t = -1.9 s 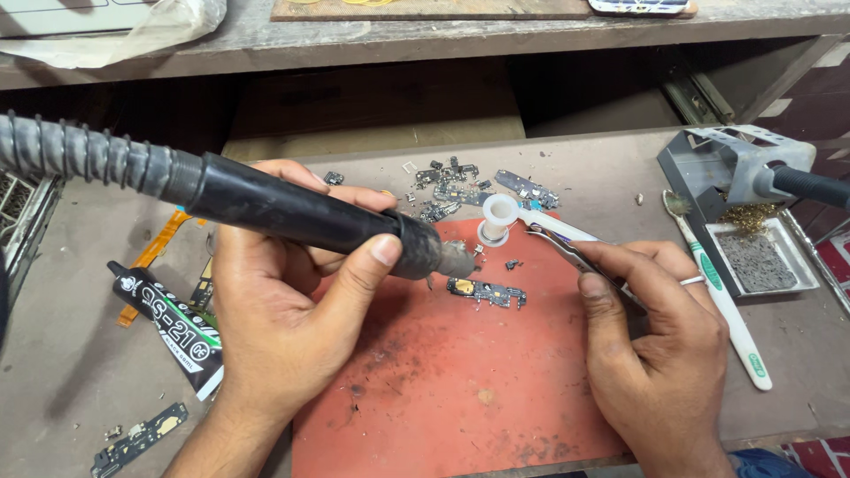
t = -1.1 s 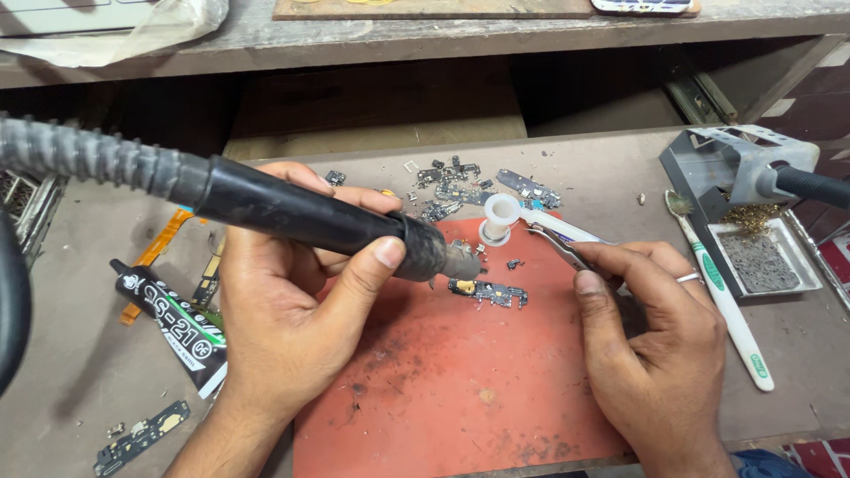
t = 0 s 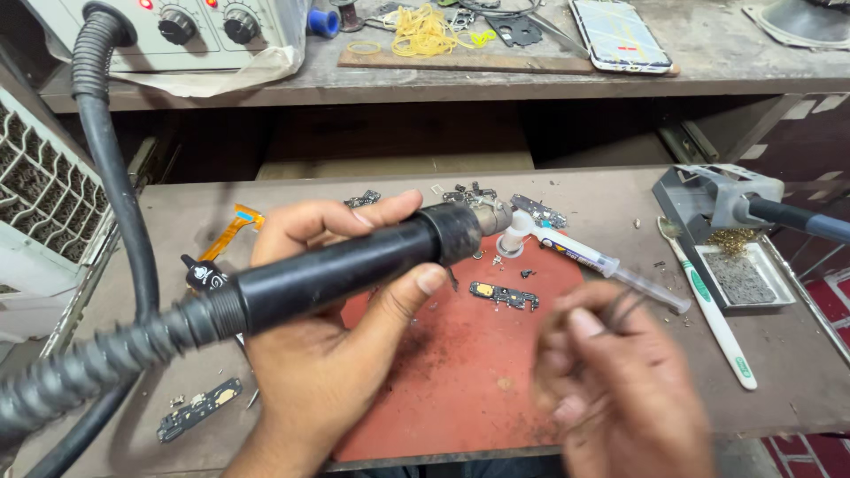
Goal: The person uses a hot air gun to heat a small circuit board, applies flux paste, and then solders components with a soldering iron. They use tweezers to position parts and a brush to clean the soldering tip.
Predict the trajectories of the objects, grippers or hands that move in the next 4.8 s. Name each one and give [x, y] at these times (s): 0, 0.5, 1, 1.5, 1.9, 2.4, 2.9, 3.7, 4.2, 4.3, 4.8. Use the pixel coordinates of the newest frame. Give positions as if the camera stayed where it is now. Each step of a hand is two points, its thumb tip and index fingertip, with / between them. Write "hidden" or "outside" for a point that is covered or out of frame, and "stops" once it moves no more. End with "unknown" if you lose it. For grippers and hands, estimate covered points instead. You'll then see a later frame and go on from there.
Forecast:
black hot air gun: [365, 262] [444, 326] [538, 313] [501, 197] [443, 186] [452, 162] [446, 169] [413, 160] [385, 155] stops
curved metal tweezers: [614, 313] [520, 321] [616, 303] [590, 248] [575, 157] [536, 161] [525, 157] [575, 130] [573, 153] [574, 156] [563, 195]
left hand: [427, 281]/[360, 232] [482, 333]/[438, 280] [498, 426]/[461, 325] [473, 272]/[468, 250] [430, 219]/[418, 196] [439, 201]/[427, 174] [441, 216]/[430, 185] [404, 203]/[369, 210] [507, 199]/[502, 159] [496, 195]/[490, 163] [513, 167]/[487, 114]
right hand: [585, 319]/[565, 306] [507, 315]/[464, 297] [588, 296]/[515, 288] [582, 226]/[523, 245] [573, 179]/[578, 159] [542, 176]/[549, 169] [532, 169]/[539, 163] [569, 141]/[576, 137] [569, 165]/[573, 157] [572, 170]/[575, 163] [562, 206]/[565, 197]

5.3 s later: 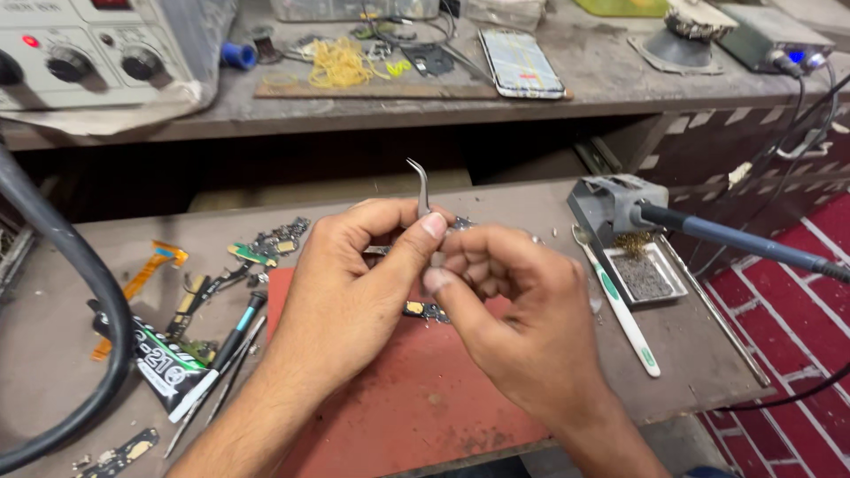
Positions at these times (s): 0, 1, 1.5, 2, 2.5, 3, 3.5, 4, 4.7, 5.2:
curved metal tweezers: [425, 210] [571, 147] [537, 132] [550, 139] [569, 144] [584, 145] [593, 147] [611, 135] [630, 140] [631, 141]
blue soldering iron: [730, 236] [745, 202] [710, 196] [814, 262] [796, 256] [750, 255] [758, 253] [780, 253] [818, 248] [815, 250]
left hand: [436, 223]/[452, 234] [547, 159]/[552, 149] [538, 145]/[545, 127] [544, 151]/[551, 134] [557, 152]/[569, 144] [572, 154]/[583, 147] [578, 154]/[589, 145] [602, 143]/[611, 135] [621, 149]/[629, 140] [619, 151]/[629, 142]
right hand: [439, 276]/[436, 257] [647, 191]/[678, 167] [601, 176]/[613, 159] [742, 220]/[742, 230] [727, 217]/[702, 224] [636, 215]/[649, 193] [651, 217]/[649, 199] [663, 216]/[657, 209] [701, 213]/[694, 202] [699, 218]/[689, 208]

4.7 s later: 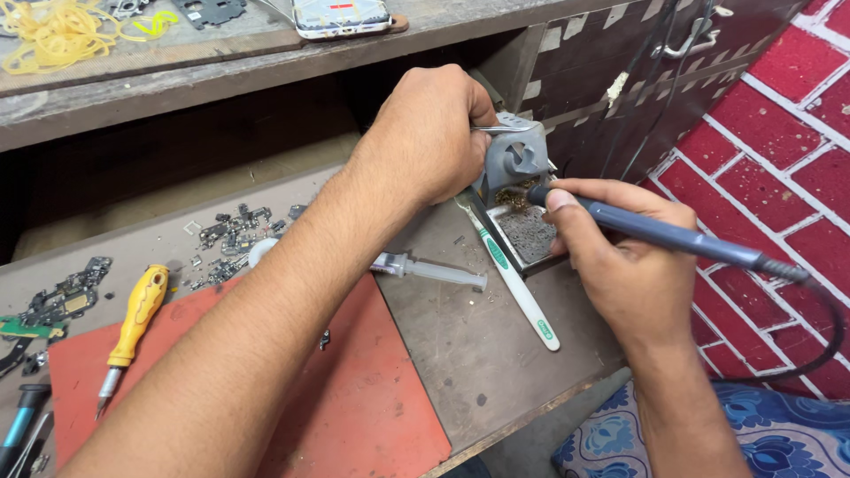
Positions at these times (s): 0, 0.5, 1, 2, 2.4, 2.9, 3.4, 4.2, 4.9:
curved metal tweezers: [491, 129] [493, 130] [496, 129] [349, 186] [284, 325] [262, 343] [244, 364] [248, 380] [246, 389]
blue soldering iron: [637, 226] [636, 228] [638, 240] [636, 276] [538, 311] [495, 325] [475, 321] [449, 321] [450, 321]
small circuit board with gold pad: [324, 340] [324, 340] [324, 340] [324, 340] [324, 340] [301, 355] [275, 376] [278, 349] [291, 367]
left hand: [483, 139]/[491, 129] [483, 141]/[493, 131] [486, 140]/[494, 130] [346, 196]/[359, 178] [273, 355]/[288, 316] [254, 372]/[270, 326] [245, 402]/[249, 356] [257, 400]/[246, 375] [246, 400]/[243, 369]
right hand: [557, 197]/[553, 186] [556, 203]/[549, 192] [558, 200]/[561, 190] [626, 244]/[577, 244] [477, 307]/[458, 286] [432, 320]/[416, 297] [420, 315]/[407, 289] [396, 316]/[383, 292] [397, 317]/[384, 293]

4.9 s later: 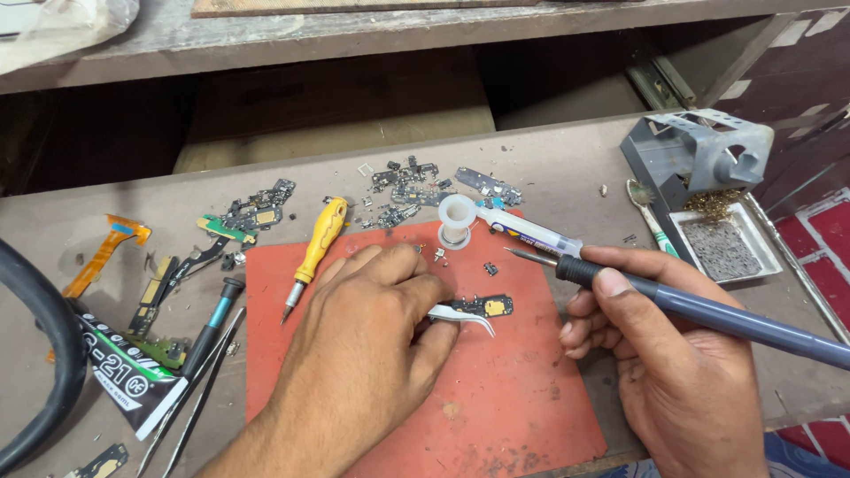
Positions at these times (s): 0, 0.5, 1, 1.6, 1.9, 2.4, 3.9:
curved metal tweezers: [448, 315] [403, 268] [418, 308] stops
blue soldering iron: [680, 301] [675, 299] [667, 297] [648, 347] [607, 385] [597, 390] [600, 379]
left hand: [448, 325]/[444, 296] [386, 292]/[419, 254] [402, 321]/[420, 304] [393, 314]/[412, 307] stops
right hand: [615, 284]/[590, 257] [615, 282]/[591, 255] [611, 281]/[589, 257] [569, 340]/[557, 300] [519, 367]/[519, 333] [510, 372]/[512, 329] [516, 361]/[518, 323]

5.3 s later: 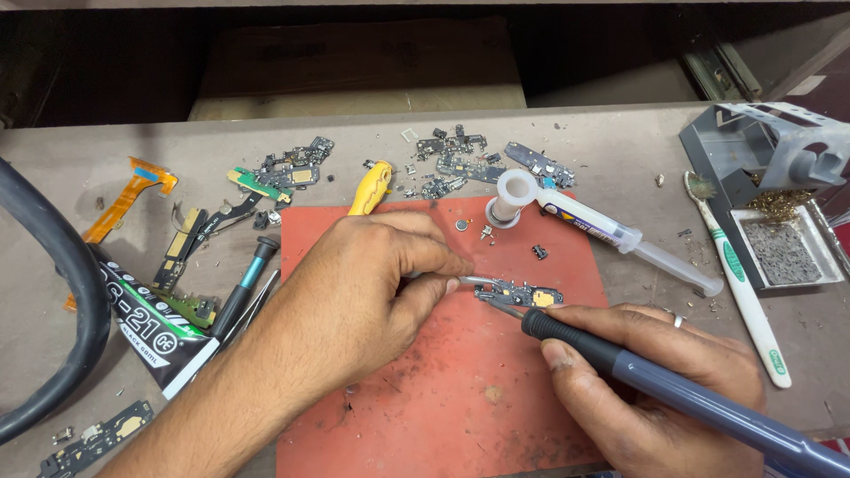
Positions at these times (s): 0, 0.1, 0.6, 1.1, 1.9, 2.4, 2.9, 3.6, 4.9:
blue soldering iron: [653, 380] [656, 380] [655, 378] [658, 377] [657, 377] [658, 376] [662, 377] [665, 378] [670, 376]

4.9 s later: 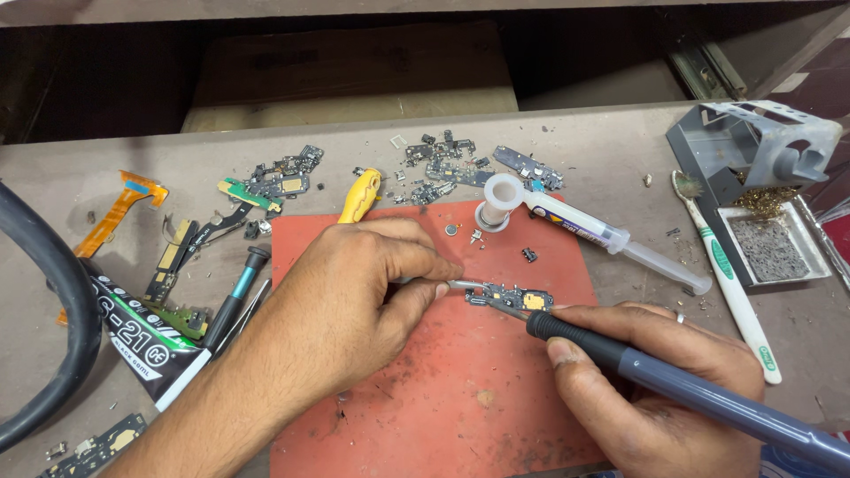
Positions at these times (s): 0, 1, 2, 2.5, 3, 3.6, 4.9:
right hand: [561, 352]/[565, 313] [562, 349]/[561, 316] [560, 349]/[559, 313] [560, 347]/[561, 310] [558, 350]/[558, 314] [556, 351]/[557, 311] [548, 352]/[548, 305]

